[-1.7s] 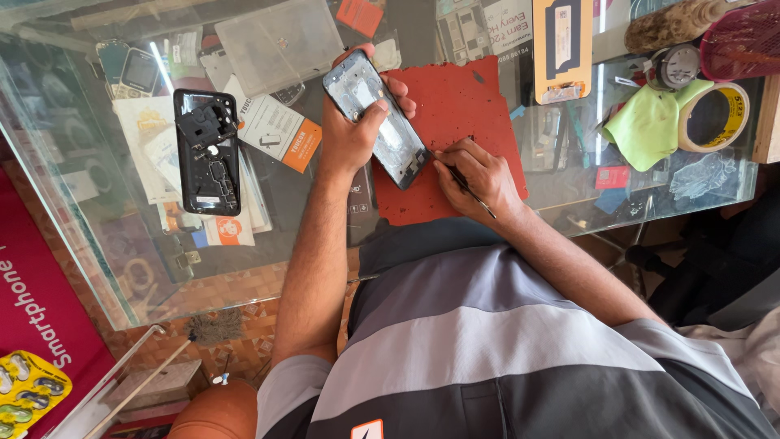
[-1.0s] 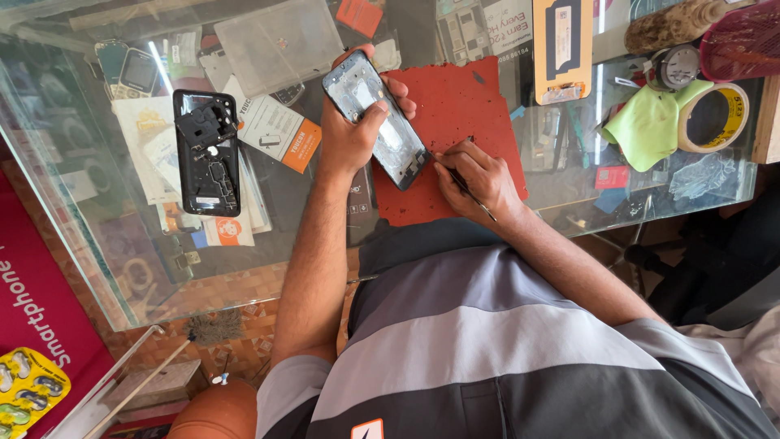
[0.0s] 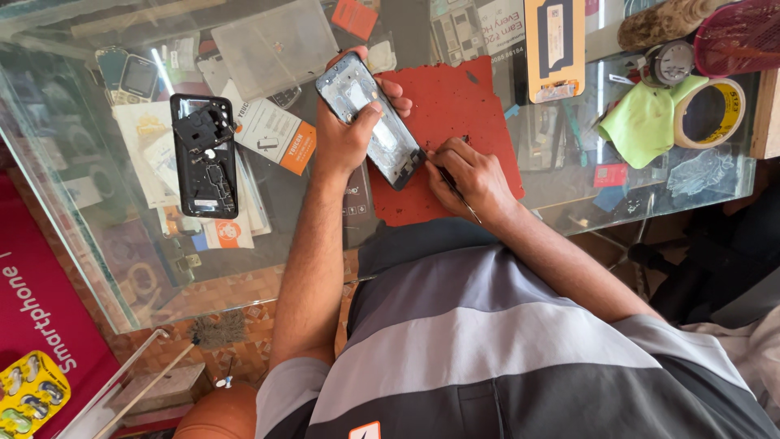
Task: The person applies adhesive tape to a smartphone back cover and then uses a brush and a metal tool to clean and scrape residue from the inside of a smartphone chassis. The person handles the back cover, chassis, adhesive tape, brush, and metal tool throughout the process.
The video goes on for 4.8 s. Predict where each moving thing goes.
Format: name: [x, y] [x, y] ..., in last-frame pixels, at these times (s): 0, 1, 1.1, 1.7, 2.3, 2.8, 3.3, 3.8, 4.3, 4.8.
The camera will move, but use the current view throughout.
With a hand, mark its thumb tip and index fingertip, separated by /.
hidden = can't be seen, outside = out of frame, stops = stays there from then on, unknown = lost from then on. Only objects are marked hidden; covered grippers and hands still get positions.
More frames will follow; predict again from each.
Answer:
silver smartphone chassis: [369, 121] [369, 125] [371, 128] [383, 153] [384, 169] stops
thin metal tweezers: [456, 190] [480, 179] [483, 178] [486, 167] [447, 122] hidden hidden hidden [437, 138] [437, 141]
left hand: [375, 106]/[364, 52] [376, 111]/[350, 55] [377, 112]/[349, 58] [402, 155]/[341, 122] [398, 167]/[346, 154] [392, 158]/[341, 138] [393, 157]/[344, 137] [393, 156]/[343, 134] [393, 156]/[344, 133] [394, 158]/[347, 140]
right hand: [427, 163]/[432, 160] [459, 148]/[462, 135] [476, 154]/[467, 130] [476, 176]/[478, 137] [464, 137]/[447, 118] [439, 128]/[433, 119] [438, 132]/[432, 119] [434, 132]/[434, 125] [452, 150]/[439, 141] [455, 164]/[442, 147]

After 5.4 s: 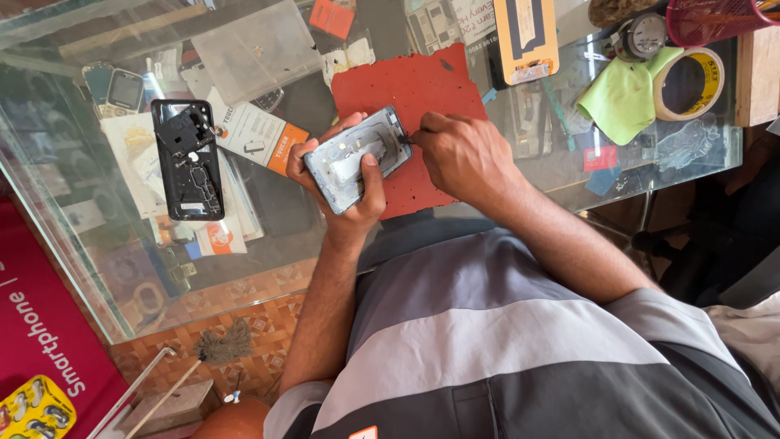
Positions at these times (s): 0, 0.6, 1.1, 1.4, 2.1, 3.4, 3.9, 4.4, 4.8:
silver smartphone chassis: [357, 160] [356, 160] [357, 160] [357, 160] [357, 163] [402, 210] [410, 216] [405, 215] [374, 210]
thin metal tweezers: [411, 139] [410, 137] [408, 138] [408, 143] [434, 160] [510, 133] stops
left hand: [368, 154]/[318, 139] [368, 153]/[318, 140] [368, 153]/[319, 136] [368, 153]/[321, 137] [369, 156]/[314, 143] [414, 210]/[366, 234] [422, 217]/[376, 249] [418, 219]/[369, 253] [390, 222]/[343, 186]
right hand: [428, 146]/[417, 142] [428, 146]/[416, 139] [427, 147]/[416, 143] [432, 156]/[421, 151] [451, 165]/[432, 155] [446, 162]/[455, 157] [447, 164]/[457, 160] [454, 158]/[464, 153] [455, 160]/[457, 161]

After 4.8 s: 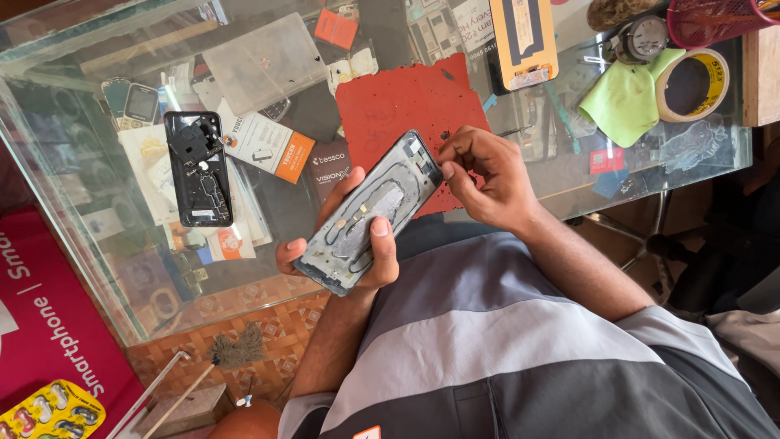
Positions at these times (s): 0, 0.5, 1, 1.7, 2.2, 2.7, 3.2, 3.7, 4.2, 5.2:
silver smartphone chassis: [369, 213] [402, 225] [402, 227] [385, 226] [358, 211] [376, 222] [407, 234] [419, 236] [408, 236] [352, 216]
left hand: [386, 225]/[338, 191] [418, 229]/[366, 260] [416, 228]/[363, 257] [404, 230]/[376, 248] [368, 220]/[296, 194] [389, 226]/[381, 211] [422, 240]/[366, 259] [431, 237]/[398, 270] [423, 237]/[365, 270] [358, 223]/[261, 210]
right hand: [450, 162]/[452, 164] [452, 165]/[457, 161] [453, 169]/[460, 166] [459, 173]/[464, 167] [481, 157]/[469, 182] [458, 168]/[461, 169] [463, 174]/[466, 167] [456, 177]/[463, 172] [456, 175]/[463, 169] [471, 172]/[468, 166]

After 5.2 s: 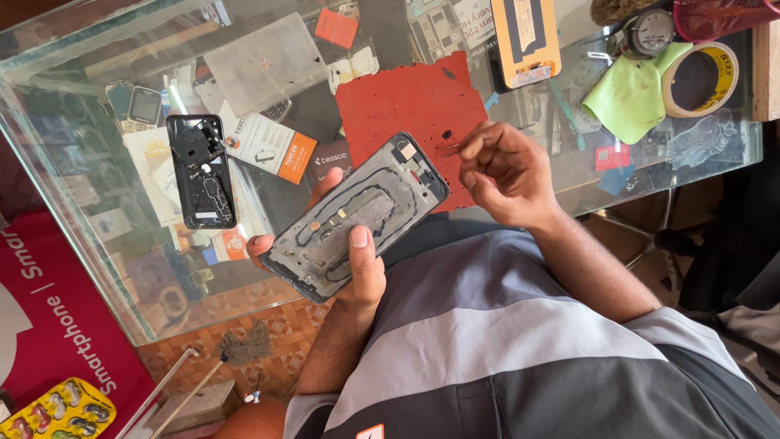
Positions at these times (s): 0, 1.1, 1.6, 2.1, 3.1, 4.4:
silver smartphone chassis: [353, 217] [378, 169] [360, 165] [361, 161] [366, 170] [403, 184]
orange-backed phone display panel: [525, 29] [525, 29] [514, 28] [520, 38] [468, 96] [412, 185]
left hand: [359, 224]/[262, 212] [396, 201]/[374, 129] [362, 216]/[350, 131] [365, 210]/[326, 131] [379, 211]/[304, 134] [437, 251]/[352, 156]
right hand: [472, 171]/[469, 165] [436, 179]/[420, 139] [517, 70]/[574, 36] [536, 63]/[548, 42] [530, 123]/[498, 88] [457, 221]/[449, 131]

